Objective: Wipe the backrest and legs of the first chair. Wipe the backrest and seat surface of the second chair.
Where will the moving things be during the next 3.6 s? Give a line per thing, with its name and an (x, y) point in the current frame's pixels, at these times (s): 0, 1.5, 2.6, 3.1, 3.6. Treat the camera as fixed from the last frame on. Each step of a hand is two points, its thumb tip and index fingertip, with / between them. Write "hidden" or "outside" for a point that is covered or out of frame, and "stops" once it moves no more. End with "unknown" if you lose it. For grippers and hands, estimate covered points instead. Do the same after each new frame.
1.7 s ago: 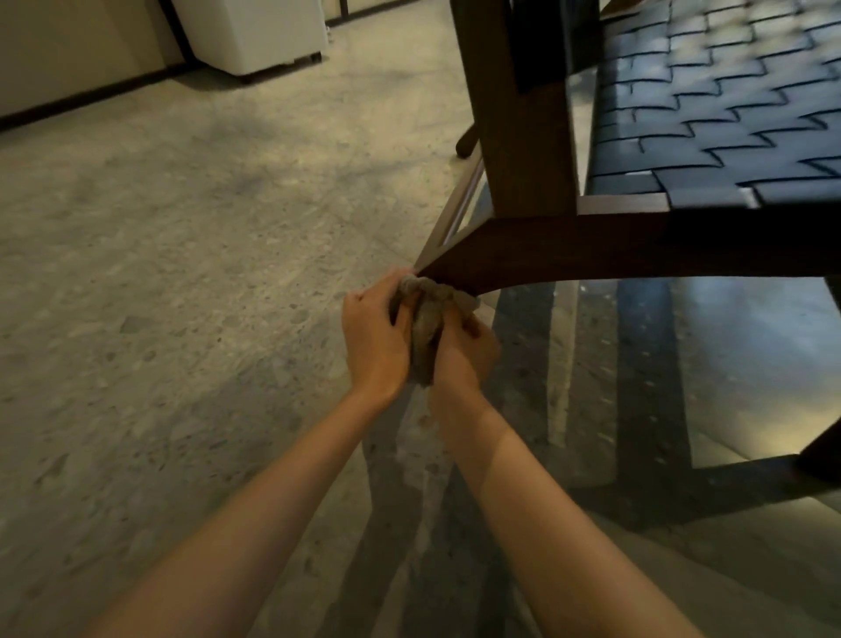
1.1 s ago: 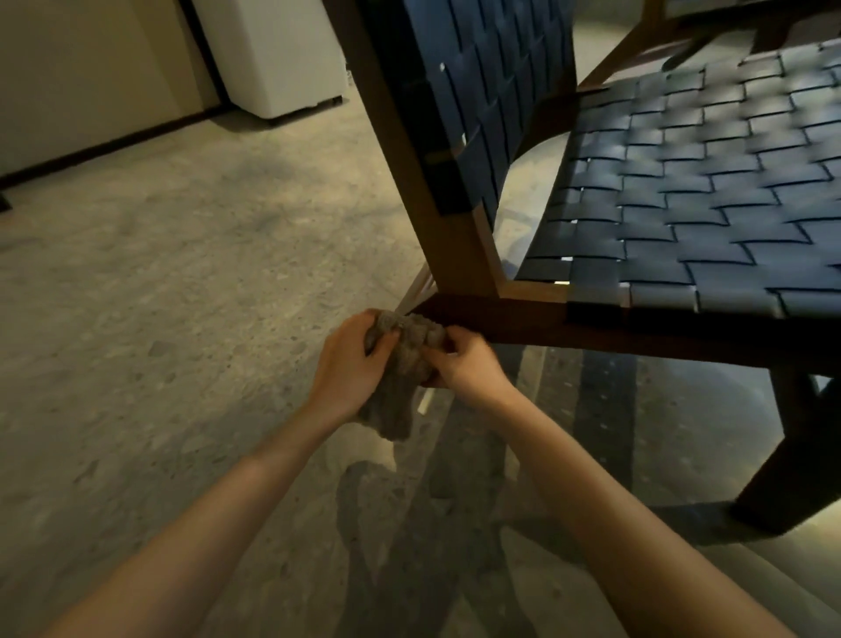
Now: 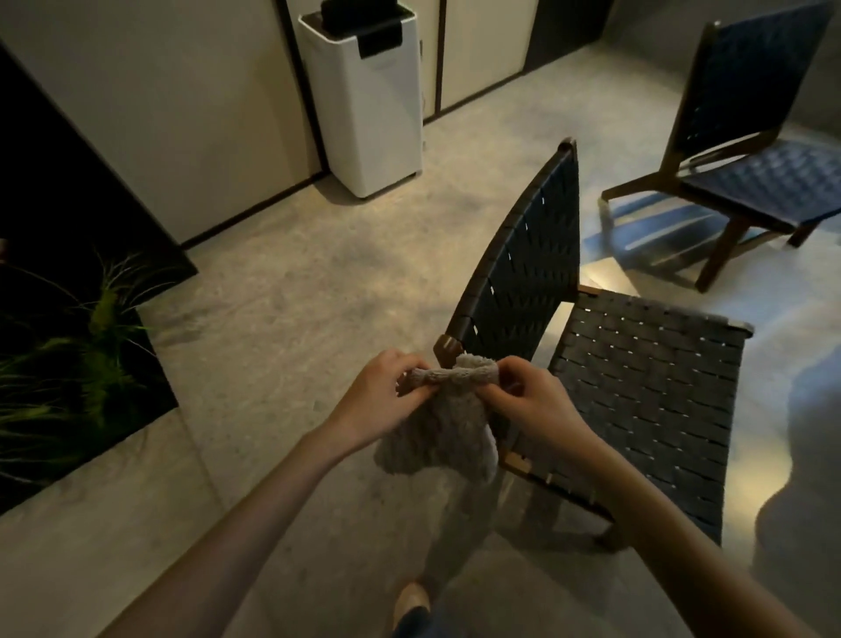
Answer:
gray-brown cleaning cloth: (444, 421) (379, 114) (456, 133) (456, 180) (436, 270)
left hand: (436, 385)/(440, 380) (393, 105)/(393, 111) (474, 134)/(470, 146) (490, 170)/(483, 180) (455, 274)/(456, 275)
right hand: (473, 382)/(477, 376) (391, 120)/(394, 110) (433, 124)/(437, 129) (457, 188)/(467, 193) (451, 280)/(452, 283)

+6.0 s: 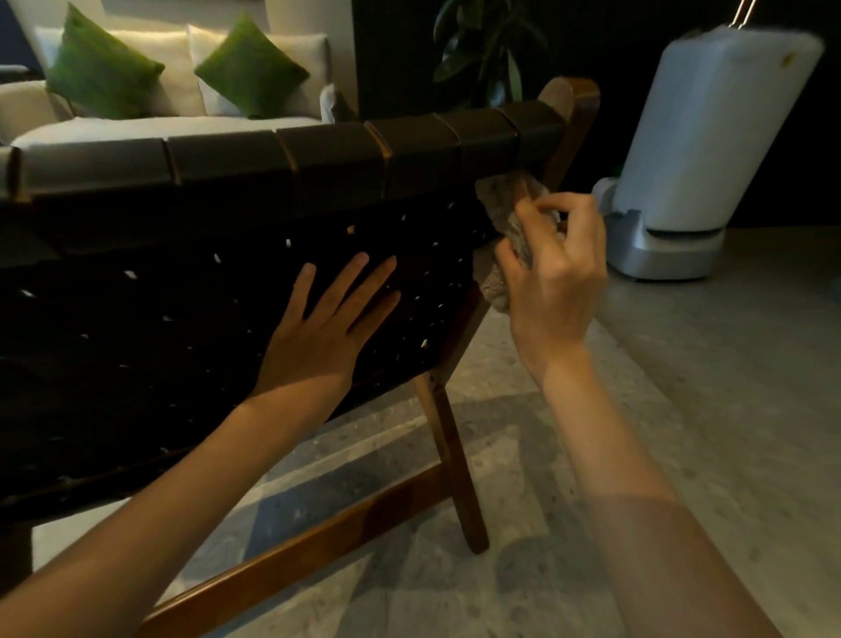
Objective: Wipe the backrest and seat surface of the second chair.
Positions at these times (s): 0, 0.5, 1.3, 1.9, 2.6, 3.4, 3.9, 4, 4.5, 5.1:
gray-brown cleaning cloth: (507, 234) (445, 339) (444, 251) (435, 243) (464, 223) (414, 330) (400, 328) (415, 277) (379, 233) (371, 368)
left hand: (347, 335)/(393, 282) (339, 338)/(386, 287) (285, 364)/(324, 296) (278, 369)/(323, 300) (276, 372)/(327, 307) (275, 376)/(328, 317) (248, 370)/(291, 299) (230, 373)/(263, 300) (225, 373)/(253, 300) (215, 372)/(249, 310)
right hand: (518, 230)/(527, 202) (449, 347)/(454, 323) (463, 267)/(458, 239) (428, 250)/(419, 228) (436, 224)/(417, 209) (405, 364)/(379, 346) (371, 349)/(351, 344) (362, 309)/(357, 299) (352, 239)/(333, 233) (376, 399)/(343, 378)

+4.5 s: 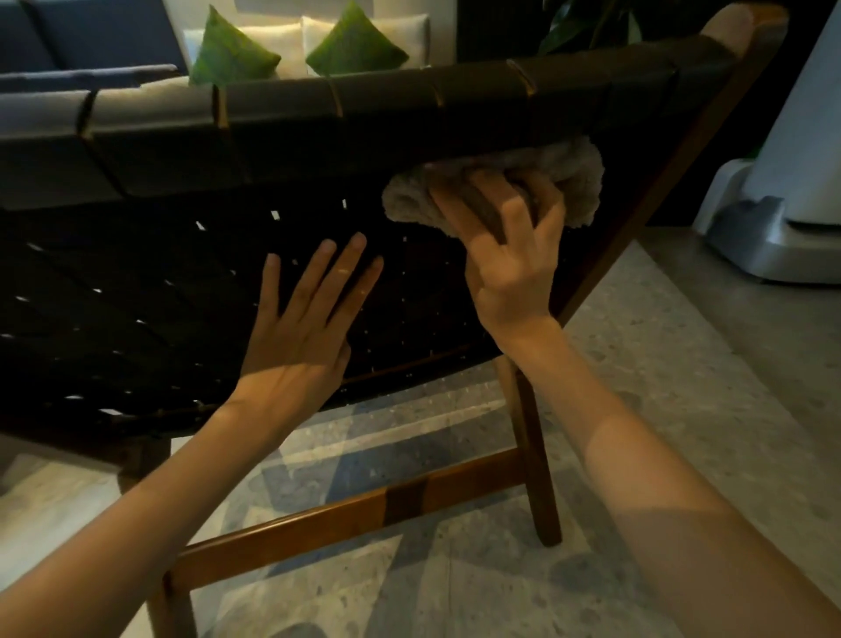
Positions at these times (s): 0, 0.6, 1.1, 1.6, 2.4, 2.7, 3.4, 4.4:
gray-brown cleaning cloth: (497, 187) (459, 339) (426, 230) (409, 296) (328, 282) (308, 240) (343, 377) (227, 330)
left hand: (333, 322)/(366, 253) (325, 321)/(360, 263) (280, 337)/(286, 261) (266, 361)/(278, 294) (215, 367)/(199, 289) (189, 367)/(165, 284) (167, 394)/(166, 319) (84, 398)/(62, 315)
right hand: (469, 191)/(448, 188) (460, 370)/(430, 345) (426, 246)/(401, 212) (391, 311)/(373, 296) (323, 306)/(292, 281) (283, 245)/(265, 217) (339, 397)/(298, 382) (210, 340)/(167, 325)

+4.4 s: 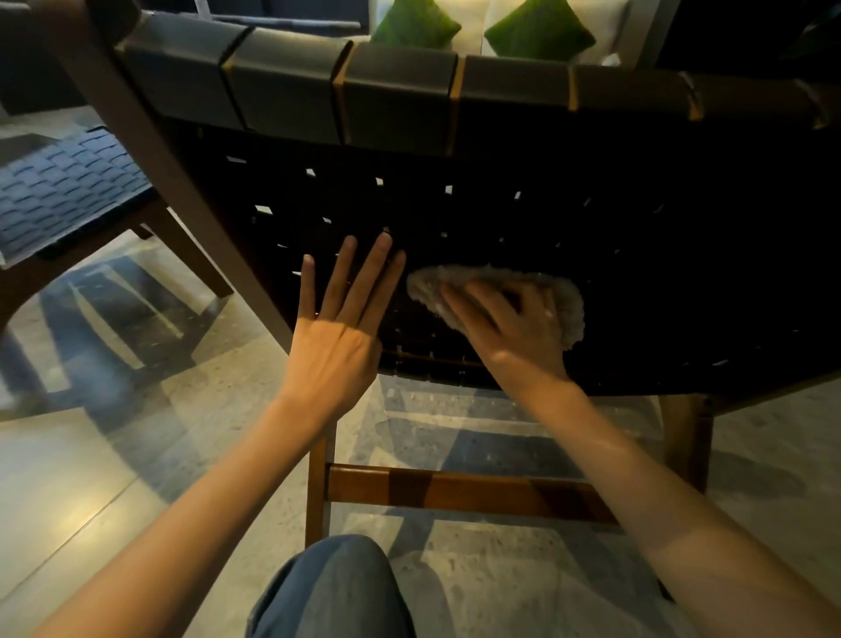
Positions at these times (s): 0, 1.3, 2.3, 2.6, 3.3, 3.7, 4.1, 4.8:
gray-brown cleaning cloth: (499, 299) (437, 284) (341, 197) (343, 207) (378, 351) (388, 360) (444, 374) (605, 386)
left hand: (365, 324)/(391, 252) (304, 329)/(307, 251) (278, 287)/(183, 209) (275, 295)/(194, 217) (281, 366)/(249, 302) (302, 411)/(283, 342) (366, 413)/(367, 372) (522, 412)/(534, 363)
right hand: (478, 304)/(451, 280) (424, 288)/(385, 254) (308, 197)/(264, 152) (292, 195)/(259, 155) (369, 392)/(342, 351) (361, 360)/(335, 333) (404, 398)/(389, 368) unknown

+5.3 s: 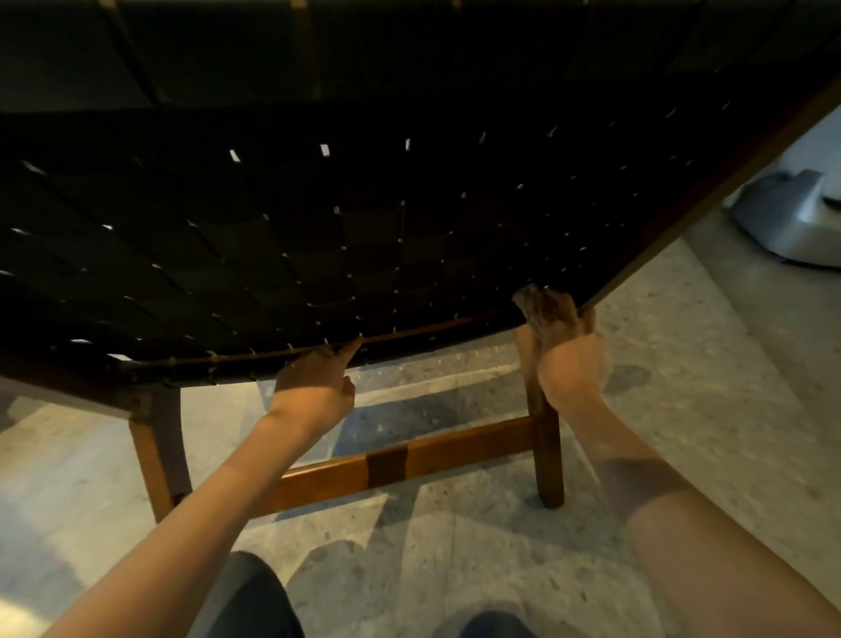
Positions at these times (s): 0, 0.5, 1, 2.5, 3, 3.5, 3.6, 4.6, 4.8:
gray-brown cleaning cloth: (545, 321) (483, 345) (260, 376) (164, 388) (249, 385) (81, 404) (111, 425) (172, 408) (167, 440)
left hand: (352, 367)/(359, 318) (336, 381)/(341, 320) (150, 438)/(147, 388) unknown
right hand: (555, 331)/(545, 293) (462, 347)/(468, 310) (270, 396)/(266, 364) (116, 433)/(100, 405) (234, 409)/(228, 391) (79, 416)/(89, 425) (107, 435)/(106, 430) (179, 413)/(187, 393) (176, 448)/(171, 421)

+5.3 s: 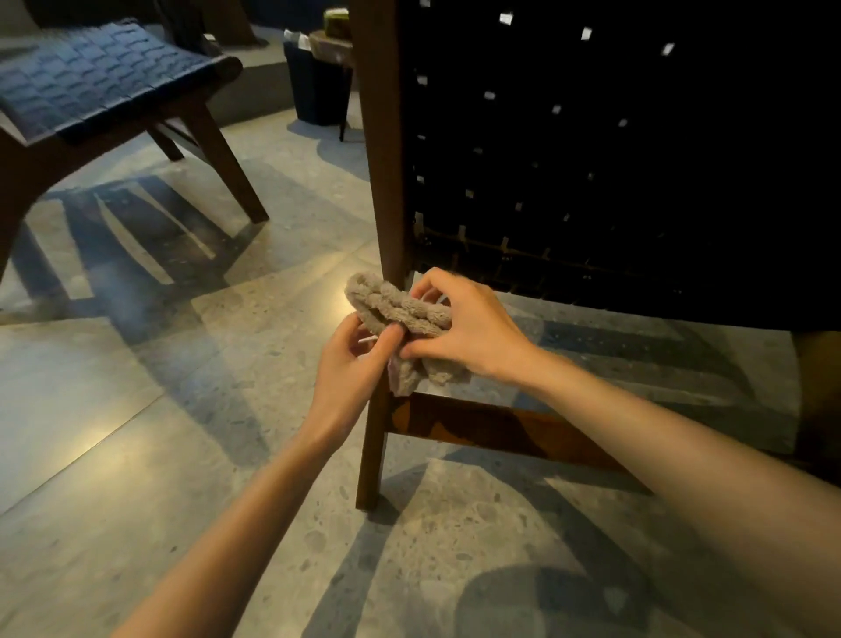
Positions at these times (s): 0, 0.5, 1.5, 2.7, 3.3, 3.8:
gray-brown cleaning cloth: (405, 324) (372, 224) outside (354, 74) (383, 277) (391, 334)
left hand: (398, 322)/(398, 304) (314, 190)/(296, 168) outside (370, 77)/(365, 27) (386, 278)/(400, 276) (393, 304)/(404, 288)
right hand: (395, 349)/(407, 302) (427, 165)/(398, 160) outside (389, 107)/(416, 42) (402, 265)/(404, 251) (409, 299)/(414, 288)

